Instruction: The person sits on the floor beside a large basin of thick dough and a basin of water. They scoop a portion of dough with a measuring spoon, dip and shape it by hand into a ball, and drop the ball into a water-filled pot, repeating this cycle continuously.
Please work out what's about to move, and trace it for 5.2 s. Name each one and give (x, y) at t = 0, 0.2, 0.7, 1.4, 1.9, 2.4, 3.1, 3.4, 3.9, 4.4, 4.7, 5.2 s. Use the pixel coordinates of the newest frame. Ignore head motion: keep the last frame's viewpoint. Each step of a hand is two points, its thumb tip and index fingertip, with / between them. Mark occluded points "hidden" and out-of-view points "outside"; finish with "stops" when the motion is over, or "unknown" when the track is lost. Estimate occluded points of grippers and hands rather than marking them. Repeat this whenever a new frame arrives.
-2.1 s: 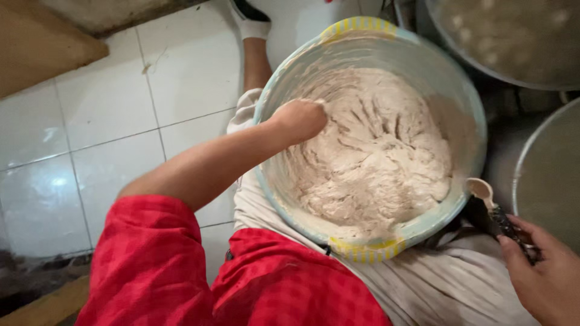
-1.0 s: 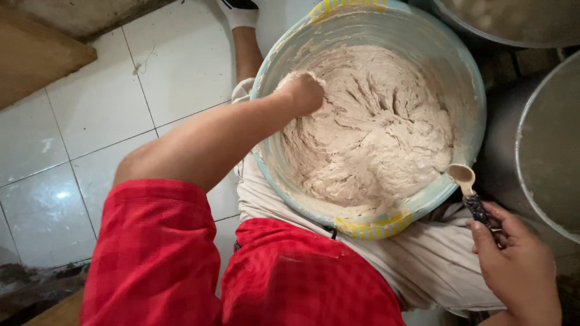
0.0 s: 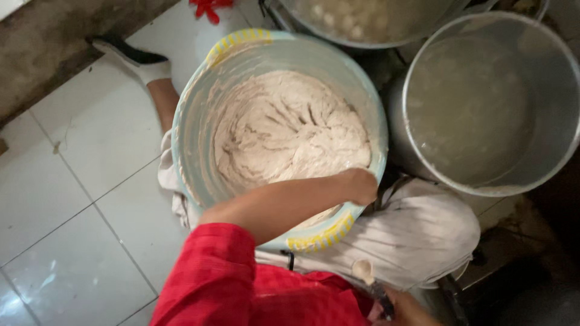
measuring spoon with black handle: (374, 288) (375, 282) (471, 137) (406, 155) (431, 140) (411, 147) (447, 129) (405, 144) (426, 135) (457, 118) (398, 150) (442, 130)
mass of thick pale dough: (292, 136) (292, 136) (295, 143) (292, 128) (295, 130) (293, 126) (293, 126) (293, 126) (296, 130) (293, 124) stops
small dough ball: hidden hidden hidden (369, 150) (422, 121) hidden hidden hidden hidden hidden hidden hidden
small dough ball: hidden hidden hidden hidden hidden (376, 145) (418, 117) hidden hidden hidden hidden hidden
small dough ball: hidden hidden hidden hidden hidden hidden hidden (381, 140) (418, 115) (430, 106) hidden hidden
small dough ball: hidden hidden hidden hidden hidden hidden hidden hidden hidden hidden (381, 138) (417, 122)
left hand: (374, 198)/(365, 195) (388, 127)/(380, 128) (288, 118)/(267, 123) (384, 154)/(373, 148) (371, 148)/(357, 142) (387, 152)/(375, 143) (381, 138)/(369, 145) (387, 150)/(378, 144) (356, 118)/(327, 117) (381, 136)/(370, 142) (384, 145)/(380, 139) (378, 133)/(367, 135)
right hand: (375, 317)/(369, 301) (369, 298)/(357, 285) (468, 158)/(480, 162) (421, 175)/(417, 156) (437, 162)/(436, 139) (421, 169)/(420, 144) (452, 146)/(455, 129) (417, 165)/(416, 140) (437, 157)/(432, 138) (458, 141)/(463, 132) (412, 172)/(408, 151) (451, 149)/(452, 131)

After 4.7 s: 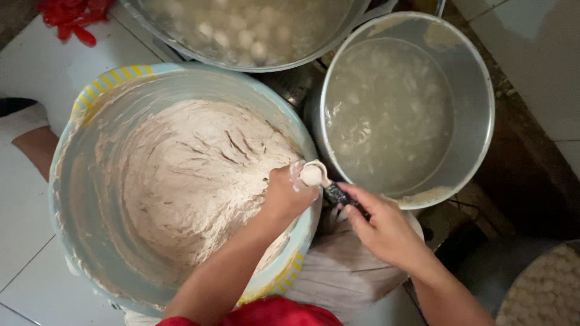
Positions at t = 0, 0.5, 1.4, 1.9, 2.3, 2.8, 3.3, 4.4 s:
measuring spoon with black handle: (331, 187) (371, 156) (362, 146) (377, 147) (325, 194) (372, 153) (333, 189) (350, 157)
small dough ball: (311, 175) (344, 149) hidden hidden hidden hidden hidden hidden
small dough ball: hidden hidden hidden (297, 178) (309, 178) (346, 141) hidden hidden
left hand: (317, 181)/(311, 174) (307, 168)/(297, 170) (289, 193)/(263, 197) (313, 171)/(303, 177) (314, 186)/(308, 184) (310, 173)/(301, 177) (311, 188)/(297, 177) (298, 163)/(281, 149)
right hand: (349, 211)/(341, 186) (382, 177)/(381, 154) (372, 169)/(366, 145) (385, 173)/(382, 156) (343, 216)/(329, 192) (381, 179)/(377, 153) (353, 213)/(340, 185) (364, 177)/(354, 157)

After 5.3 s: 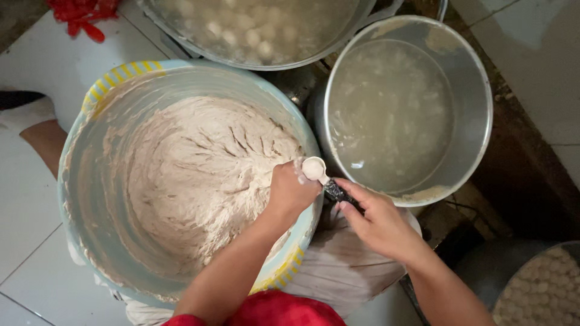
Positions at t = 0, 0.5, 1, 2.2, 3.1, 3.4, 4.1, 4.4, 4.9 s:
measuring spoon with black handle: (330, 185) (373, 145) (333, 185) (345, 156) (341, 181) (338, 182) (330, 189) (351, 177) (347, 180)
small dough ball: (312, 168) (346, 138) hidden hidden hidden hidden hidden hidden hidden
small dough ball: hidden hidden hidden hidden (310, 178) (323, 166) hidden hidden hidden
small dough ball: hidden hidden hidden hidden hidden hidden (315, 177) (339, 157) hidden
left hand: (318, 175)/(313, 172) (311, 165)/(304, 171) (319, 181)/(312, 174) (279, 138)/(246, 135) (324, 180)/(312, 177) (308, 178)/(297, 170) (320, 182)/(316, 179) (308, 172)/(297, 171) (316, 174)/(304, 180)
right hand: (344, 202)/(335, 178) (382, 167)/(380, 144) (350, 203)/(339, 181) (361, 174)/(352, 156) (353, 205)/(349, 179) (356, 203)/(346, 181) (345, 207)/(338, 180) (365, 199)/(355, 176) (363, 203)/(357, 179)

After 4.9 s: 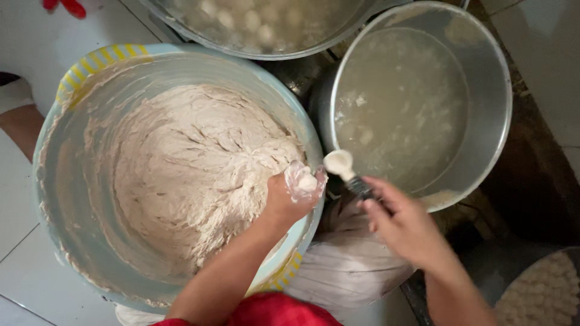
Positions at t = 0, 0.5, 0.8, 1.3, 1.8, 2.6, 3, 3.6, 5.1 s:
measuring spoon with black handle: (353, 181) (333, 182) (394, 134) (396, 132) (401, 138) (346, 197) (332, 200) (350, 191) (334, 198)
mass of thick pale dough: (205, 172) (208, 178) (211, 180) (207, 187) (215, 183) (208, 173) stops
small dough ball: (307, 182) (318, 163) (381, 117) hidden hidden hidden hidden hidden hidden
small dough ball: hidden hidden hidden hidden hidden (299, 181) (315, 183) hidden hidden
left hand: (319, 173)/(306, 179) (272, 155)/(254, 159) (187, 91)/(163, 87) (286, 168)/(264, 142) (176, 231)/(174, 217) (317, 185)/(303, 184) (306, 188)/(298, 179) (320, 185)/(308, 182) (321, 185)/(313, 178)
right hand: (370, 206)/(363, 180) (353, 201)/(341, 179) (400, 156)/(405, 129) (400, 153)/(404, 134) (401, 163)/(409, 143) (361, 215)/(357, 195) (347, 222)/(337, 196) (365, 213)/(363, 185) (348, 222)/(339, 192)

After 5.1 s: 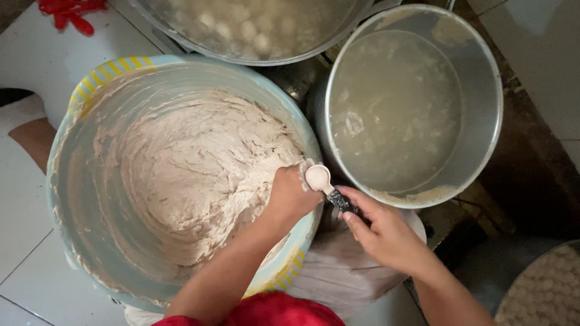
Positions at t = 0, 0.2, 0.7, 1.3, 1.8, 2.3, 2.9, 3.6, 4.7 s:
measuring spoon with black handle: (333, 194) (351, 183) (355, 182) (358, 152) (384, 130) (328, 194) (371, 148) (351, 152) (333, 189)
small dough ball: (316, 177) (337, 164) hidden hidden hidden hidden hidden hidden hidden
small dough ball: hidden hidden (306, 179) (346, 131) (357, 111) hidden hidden hidden hidden
small dough ball: hidden hidden hidden hidden hidden hidden (296, 172) (339, 132) hidden
left hand: (321, 183)/(313, 176) (313, 175)/(292, 169) (321, 174)/(309, 181) (284, 152)/(252, 155) (313, 173)/(302, 175) (320, 186)/(311, 176) (311, 169)/(301, 174) (291, 207)/(267, 197) (314, 181)/(306, 171)
right hand: (347, 216)/(338, 187) (366, 208)/(357, 180) (367, 202)/(363, 177) (370, 172)/(361, 152) (386, 155)/(389, 138) (343, 215)/(332, 193) (378, 174)/(378, 151) (360, 178)/(351, 164) (354, 206)/(342, 188)

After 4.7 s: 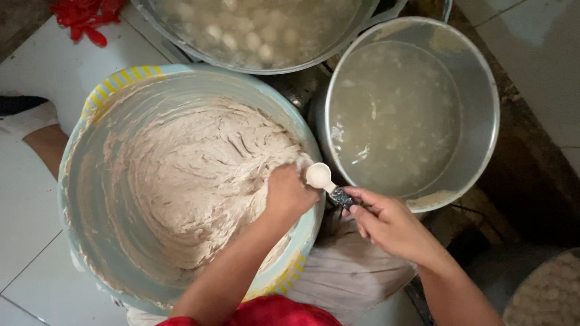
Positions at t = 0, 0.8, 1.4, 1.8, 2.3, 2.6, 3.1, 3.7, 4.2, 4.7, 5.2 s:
measuring spoon with black handle: (334, 192) (331, 193) (376, 137) (380, 149) (330, 191) (365, 152) (330, 193) (366, 136) (386, 138) (333, 201) (395, 166)
small dough ball: hidden (313, 182) (360, 121) hidden hidden hidden hidden hidden hidden hidden hidden
small dough ball: hidden hidden hidden (302, 176) (314, 175) (349, 138) hidden hidden hidden hidden hidden
small dough ball: hidden hidden hidden hidden hidden hidden (313, 182) (355, 118) hidden hidden hidden
small dough ball: hidden hidden hidden hidden hidden hidden hidden hidden (303, 184) (317, 184) hidden
left hand: (315, 185)/(307, 175) (322, 189)/(312, 182) (295, 167)/(277, 166) (321, 171)/(308, 181) (317, 184)/(307, 172) (314, 173)/(300, 171) (318, 183)/(311, 181) (291, 190)/(261, 184) (322, 178)/(307, 186) (321, 190)/(310, 183) (316, 179)/(307, 183)
right hand: (355, 209)/(343, 192) (346, 215)/(339, 186) (382, 157)/(383, 132) (389, 174)/(388, 157) (351, 210)/(337, 188) (381, 175)/(377, 149) (347, 215)/(338, 188) (369, 157)/(369, 135) (392, 166)/(388, 152) (351, 221)/(339, 196) (399, 190)/(400, 166)

